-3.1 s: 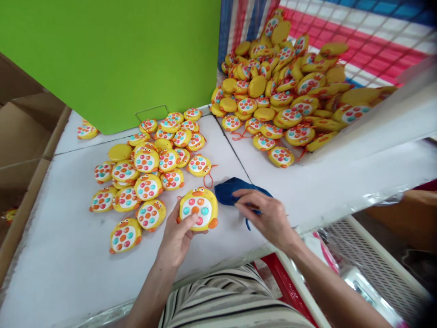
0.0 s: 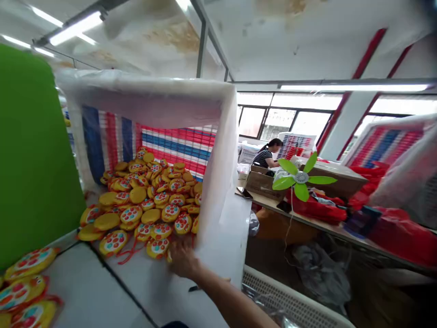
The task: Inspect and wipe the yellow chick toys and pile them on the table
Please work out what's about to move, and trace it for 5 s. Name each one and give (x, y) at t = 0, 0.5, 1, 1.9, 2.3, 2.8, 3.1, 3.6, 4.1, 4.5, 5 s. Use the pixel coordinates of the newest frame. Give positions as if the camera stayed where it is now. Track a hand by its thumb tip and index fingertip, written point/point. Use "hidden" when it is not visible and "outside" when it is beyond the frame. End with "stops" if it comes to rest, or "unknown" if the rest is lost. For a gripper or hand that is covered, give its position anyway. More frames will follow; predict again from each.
yellow chick toy: (173, 254) (148, 285) outside outside outside outside outside outside hidden hidden hidden
yellow chick toy: (158, 247) (158, 247) (158, 247) (158, 247) (158, 247) (158, 247) (158, 247) (158, 247) (158, 247) (156, 248) (127, 298)
right hand: (168, 269)/(168, 246) (146, 301)/(147, 275) outside outside outside outside outside outside (151, 305)/(148, 299) (151, 260)/(156, 242) (120, 322)/(124, 288)

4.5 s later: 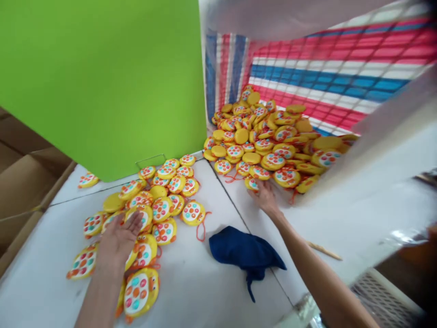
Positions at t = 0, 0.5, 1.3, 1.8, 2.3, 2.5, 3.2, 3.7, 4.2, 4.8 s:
yellow chick toy: (253, 183) (234, 203) (233, 278) (234, 271) (229, 264) (229, 264) (192, 246) (139, 198) (157, 189) (157, 189)
yellow chick toy: (260, 172) (260, 172) (260, 172) (260, 172) (260, 172) (260, 172) (260, 172) (260, 172) (240, 184) (212, 191)
left hand: (122, 219)/(125, 216) (191, 240)/(196, 240) (244, 296)/(221, 251) (238, 279)/(227, 260) (246, 280)/(223, 250) (240, 274)/(221, 248) (190, 248)/(205, 245) (136, 205)/(137, 203) (184, 231)/(186, 226) (210, 241)/(208, 238)
right hand: (249, 190)/(254, 179) (231, 212)/(233, 196) (247, 274)/(237, 260) (256, 278)/(246, 261) (242, 259)/(232, 251) (243, 255)/(231, 248) (240, 252)/(233, 247) (258, 192)/(262, 183) (250, 192)/(248, 188) (208, 204)/(211, 185)

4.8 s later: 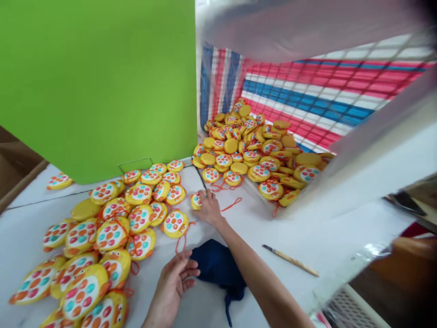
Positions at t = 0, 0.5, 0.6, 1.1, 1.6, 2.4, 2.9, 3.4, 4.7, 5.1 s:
yellow chick toy: (199, 200) (200, 265) (199, 259) (201, 279) (201, 278) (183, 277) (121, 246) (78, 243) (85, 237) (85, 237)
left hand: (191, 257)/(190, 253) (195, 255)/(194, 244) (193, 260)/(190, 246) (200, 277)/(197, 260) (203, 291)/(196, 258) (180, 285)/(176, 265) (113, 251)/(109, 244) (74, 260)/(63, 252) outside outside
right hand: (194, 214)/(199, 194) (205, 283)/(196, 239) (209, 268)/(206, 235) (208, 275)/(202, 254) (207, 279)/(202, 251) (203, 277)/(199, 263) (201, 278)/(199, 274) (197, 280)/(196, 274) (196, 273)/(201, 260) (197, 270)/(202, 259)

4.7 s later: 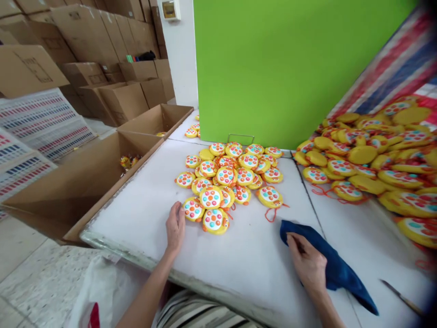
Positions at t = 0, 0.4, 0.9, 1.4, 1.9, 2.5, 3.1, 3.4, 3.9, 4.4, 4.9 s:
dark blue cloth: (326, 260) (326, 260) (326, 260) (326, 260) (315, 254) (257, 240) (328, 307) (274, 257) (268, 267) (258, 247) (272, 268)
left hand: (181, 210)/(179, 203) (181, 210)/(180, 203) (182, 211)/(180, 204) (186, 210)/(181, 203) (188, 210)/(180, 202) (214, 219)/(202, 200) (207, 221)/(199, 206) (225, 232)/(214, 210) (222, 223)/(210, 204) (217, 220)/(205, 202) (206, 224)/(197, 208)
right hand: (289, 238)/(288, 235) (289, 238)/(289, 235) (284, 237)/(287, 239) (258, 231)/(253, 221) (291, 235)/(295, 223) (248, 242)/(238, 235) (338, 302)/(320, 282) (275, 250)/(272, 246) (239, 246)/(229, 237) (233, 234)/(225, 225) (255, 230)/(245, 225)

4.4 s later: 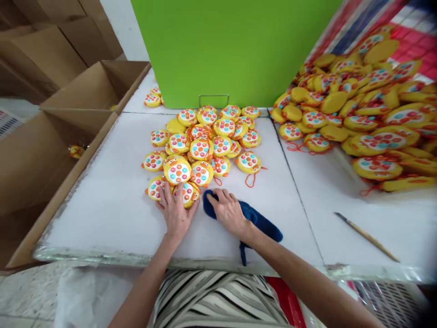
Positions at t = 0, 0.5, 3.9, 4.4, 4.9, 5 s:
yellow chick toy: (291, 132) (291, 132) (289, 140) (254, 194) (253, 206) (255, 208)
dark blue cloth: (240, 217) (254, 234) (263, 222) stops
left hand: (197, 200)/(181, 185) (185, 207)/(172, 193) (263, 177)/(259, 173) (253, 189)/(248, 181) (252, 201)/(246, 188) (258, 207)/(248, 190)
right hand: (215, 209)/(207, 202) (236, 202)/(227, 198) (299, 145)/(293, 144) (265, 197)/(267, 186) (268, 202)/(256, 197) (266, 201)/(256, 199)

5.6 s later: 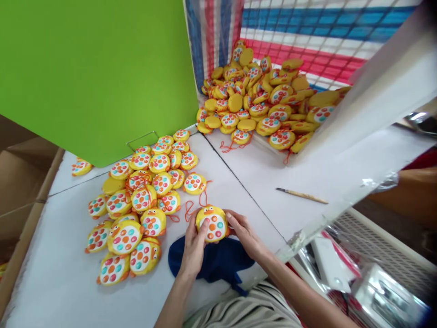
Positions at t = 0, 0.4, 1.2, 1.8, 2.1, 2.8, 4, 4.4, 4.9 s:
yellow chick toy: (212, 223) (213, 225) (145, 187) (132, 168) stops
yellow chick toy: (203, 128) (203, 128) (203, 128) (203, 128) (203, 127) (212, 156) (237, 216) (236, 218) (250, 213)
left hand: (207, 222)/(200, 210) (204, 222)/(200, 212) (138, 189)/(136, 185) (192, 195)/(193, 194) unknown
right hand: (226, 214)/(216, 213) (224, 217)/(215, 214) (221, 220)/(216, 221) (217, 171)/(214, 167) (203, 135)/(198, 128) (217, 151)/(216, 145) (250, 215)/(242, 210) (255, 209)/(239, 211) (264, 209)/(259, 212)

